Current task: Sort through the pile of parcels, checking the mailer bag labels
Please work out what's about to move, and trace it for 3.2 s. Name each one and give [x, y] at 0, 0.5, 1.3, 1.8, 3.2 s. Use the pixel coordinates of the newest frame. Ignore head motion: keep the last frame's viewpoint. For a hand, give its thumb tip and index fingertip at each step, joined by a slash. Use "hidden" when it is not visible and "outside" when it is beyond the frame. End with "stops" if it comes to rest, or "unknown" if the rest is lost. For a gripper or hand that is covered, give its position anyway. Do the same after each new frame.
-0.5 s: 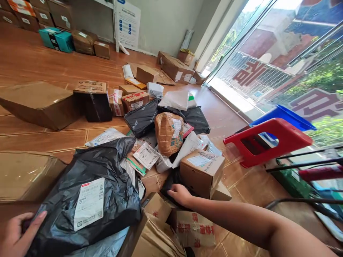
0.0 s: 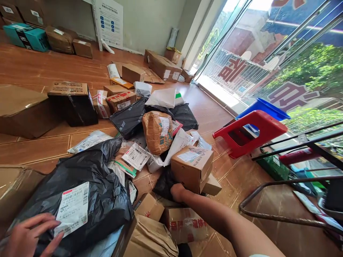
large black mailer with white label: [75, 200] [75, 200] [87, 198] [61, 226] [40, 221]
small black plastic mailer: [161, 181] [158, 177] [153, 157] [101, 159] [151, 166]

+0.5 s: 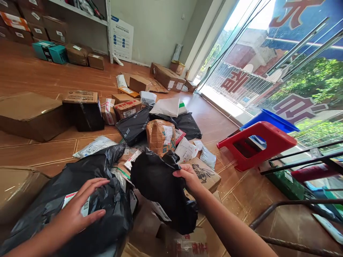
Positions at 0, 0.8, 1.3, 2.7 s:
large black mailer with white label: [80, 207] [89, 206] [62, 234] [43, 226]
small black plastic mailer: [161, 187] [156, 166] [106, 165] [153, 175]
left hand: [106, 208]/[109, 183] [89, 185]/[87, 190] [53, 169]/[66, 175] [51, 195]/[56, 190]
right hand: [175, 173]/[181, 178] [172, 168]/[172, 167] [141, 162]/[136, 162] [97, 201]/[102, 208]

